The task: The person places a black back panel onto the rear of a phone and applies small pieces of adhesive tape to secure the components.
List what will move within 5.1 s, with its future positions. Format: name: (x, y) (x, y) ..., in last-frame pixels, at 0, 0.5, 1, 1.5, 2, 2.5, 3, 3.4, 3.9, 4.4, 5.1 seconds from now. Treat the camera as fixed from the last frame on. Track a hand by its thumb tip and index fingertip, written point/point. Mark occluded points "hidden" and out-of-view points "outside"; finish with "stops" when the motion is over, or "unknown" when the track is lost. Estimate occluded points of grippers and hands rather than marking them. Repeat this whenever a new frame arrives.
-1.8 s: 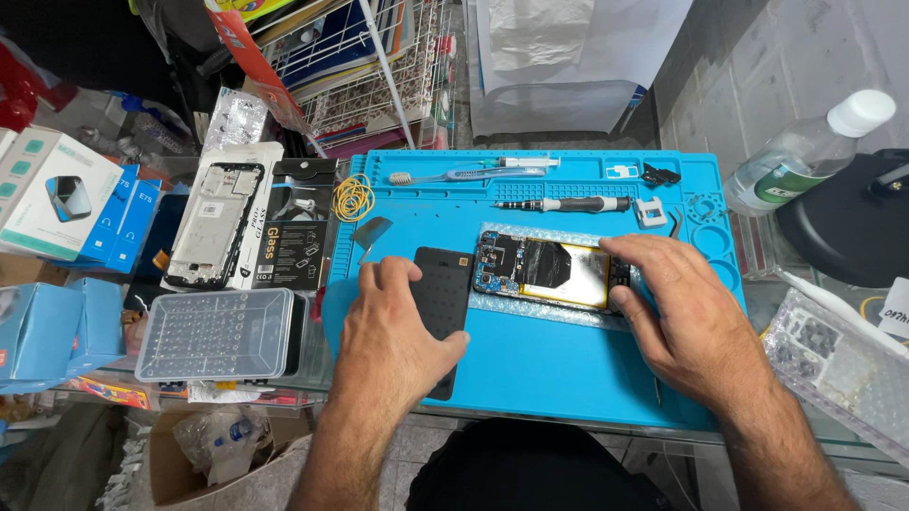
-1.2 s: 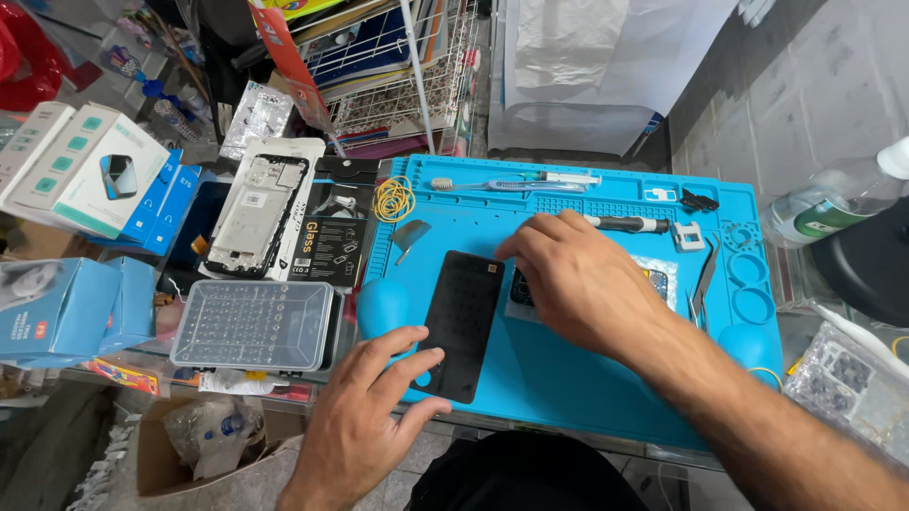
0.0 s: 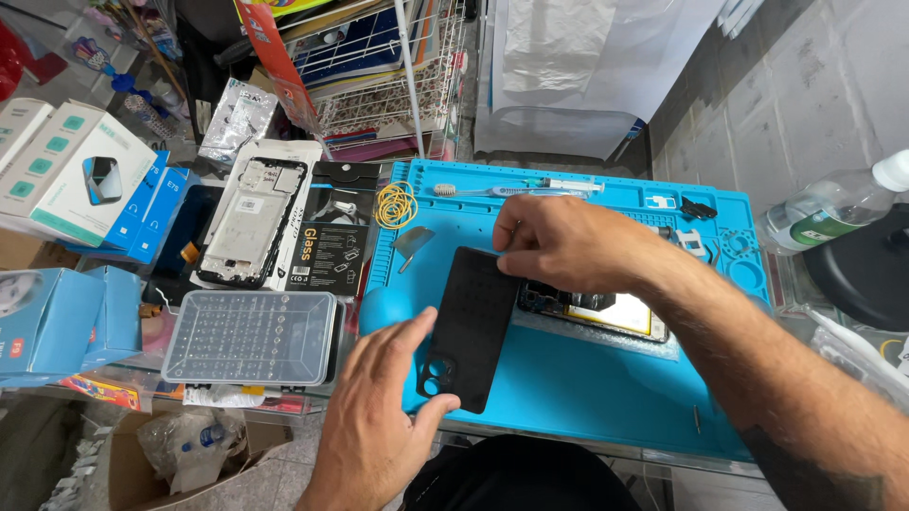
black phone back panel: (469, 329) (538, 387) (538, 370) (457, 378) (488, 412) (491, 412) (513, 429) (515, 424) (521, 419) (518, 418) (517, 433)
left hand: (459, 400)/(431, 311) (505, 413)/(516, 408) (517, 380)/(520, 352) (439, 393)/(423, 357) (462, 430)/(484, 394) (456, 425)/(481, 399) (471, 422)/(521, 405) (486, 424)/(523, 407) (488, 421)/(532, 404) (474, 415)/(530, 403) (484, 428)/(525, 417)
right hand: (509, 263)/(502, 251) (635, 380)/(642, 352) (747, 407)/(748, 390) (738, 395)/(734, 381) (729, 420)/(694, 413) (735, 429)/(708, 415) (697, 458)/(690, 426) (711, 461)/(697, 430) (719, 425)/(707, 424) (686, 395)/(668, 391) (678, 391)/(669, 383)

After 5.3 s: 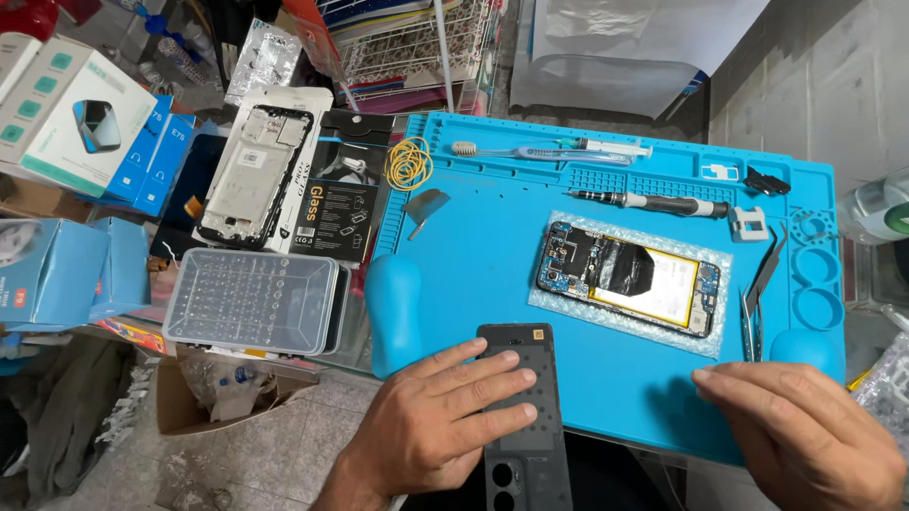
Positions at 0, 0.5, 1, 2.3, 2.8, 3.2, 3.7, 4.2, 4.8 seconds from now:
black phone back panel: (523, 426) (518, 393) stops
small thin metal blade: (416, 230) (416, 230) (411, 227) (438, 254) (438, 252) (479, 321) (561, 457) (628, 415) (696, 374)
left hand: (489, 414)/(532, 412) (465, 439)/(515, 363) (425, 241)/(406, 230) (431, 261)/(428, 260) (431, 261)/(430, 259) (439, 259)/(440, 258) (564, 475)/(559, 463) (464, 454)/(487, 384) (461, 389)/(507, 367)
right hand: (713, 398)/(697, 376) (688, 402)/(677, 371) (680, 395)/(675, 371) (832, 222)/(860, 213) (826, 221)/(851, 221) (877, 213)/(883, 210) (570, 487)/(569, 455) (718, 397)/(724, 378) (693, 383)/(700, 363)

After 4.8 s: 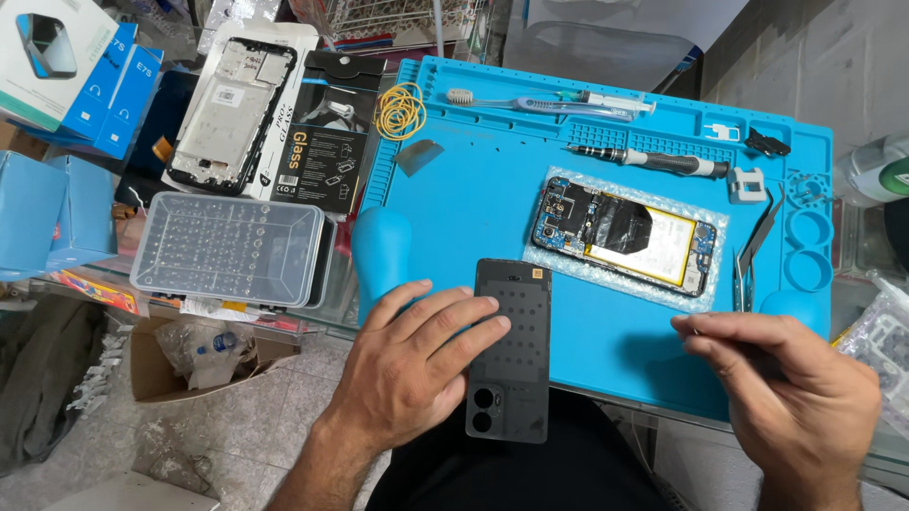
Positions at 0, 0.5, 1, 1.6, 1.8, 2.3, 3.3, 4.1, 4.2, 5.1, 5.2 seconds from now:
black phone back panel: (510, 351) (511, 352) (503, 384) (497, 380) (496, 379) (498, 381) (497, 382) (505, 382) stops
small thin metal blade: (693, 332) (682, 328) (626, 316) (551, 300) (548, 299) (548, 299) (551, 302) (554, 308) (546, 315) (533, 309) (533, 308)
left hand: (455, 347)/(504, 323) (463, 361)/(512, 340) (454, 359)/(524, 356) (460, 350)/(523, 340) (465, 344)/(523, 337) (470, 343)/(523, 338) (451, 345)/(522, 339) (542, 331)/(533, 308) (543, 319)/(535, 300) (528, 301)/(522, 307) (526, 300)/(526, 307)
right hand: (689, 342)/(697, 321) (686, 338)/(691, 317) (647, 327)/(639, 312) (567, 304)/(566, 294) (562, 302)/(562, 300) (565, 302)/(564, 303) (570, 306)/(568, 300) (568, 310)/(577, 307) (558, 316)/(566, 313) (539, 318)/(542, 302) (549, 317)/(538, 309)

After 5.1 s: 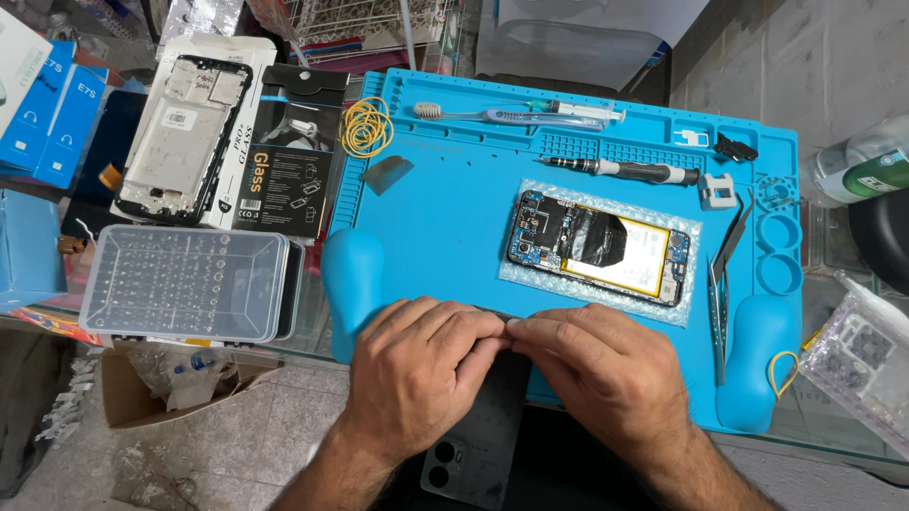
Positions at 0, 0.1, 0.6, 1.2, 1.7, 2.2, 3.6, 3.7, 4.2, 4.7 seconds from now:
small thin metal blade: (507, 334) (506, 333) (512, 336) (518, 341) (520, 340) (515, 343) (519, 322) (516, 322) (512, 318) (522, 321)
left hand: (501, 326)/(495, 333) (499, 324)/(499, 332) (498, 333)/(500, 336) (502, 333)/(499, 340) (503, 334)/(501, 339) (503, 337)/(499, 342) (450, 369)/(492, 353) stops
right hand: (513, 341)/(515, 326) (523, 341)/(512, 333) (518, 342)/(517, 339) (839, 218)/(847, 203) (835, 191)/(829, 175) (535, 351)/(532, 314) (536, 332)/(531, 318) (530, 335)/(526, 318) (528, 330)/(523, 317) (537, 328)/(537, 321)

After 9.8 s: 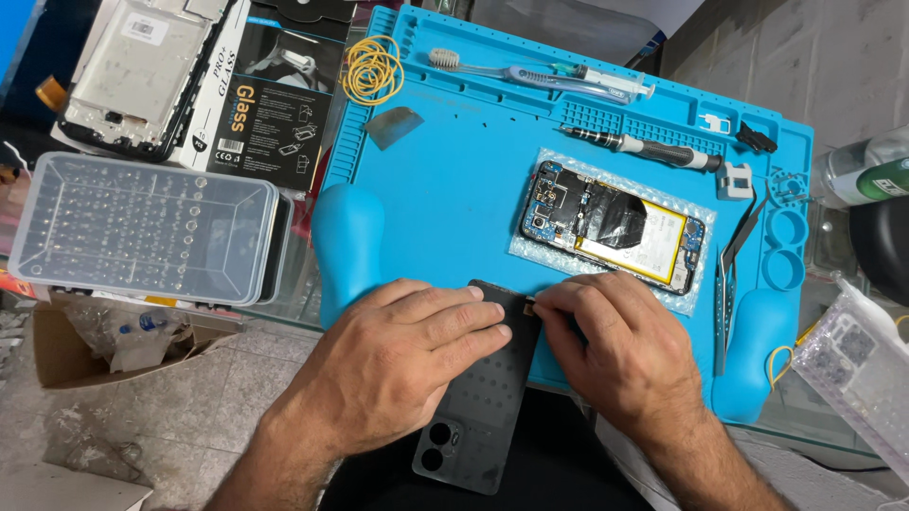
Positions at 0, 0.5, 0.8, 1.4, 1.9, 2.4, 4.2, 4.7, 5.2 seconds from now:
black phone back panel: (479, 389) (481, 388) (480, 390) (478, 388) (478, 388) (485, 377) (501, 308) (513, 307) (528, 311)
small thin metal blade: (530, 299) (533, 301) (535, 301) (528, 298) (540, 301) (586, 299) (665, 338) (619, 376) (606, 352)
left hand: (458, 348)/(508, 335) (456, 346)/(509, 334) (457, 345)/(509, 334) (456, 349)/(509, 333) (453, 346)/(508, 335) (523, 444)/(514, 329) outside (537, 362)/(561, 297) (553, 357)/(576, 293)
right hand: (542, 301)/(548, 300) (546, 304)/(550, 304) (546, 302)/(551, 304) (538, 302)/(543, 300) (552, 303)/(557, 304) (600, 309)/(597, 300) (685, 334)/(683, 336) (625, 382)/(637, 383) (611, 358)/(622, 361)

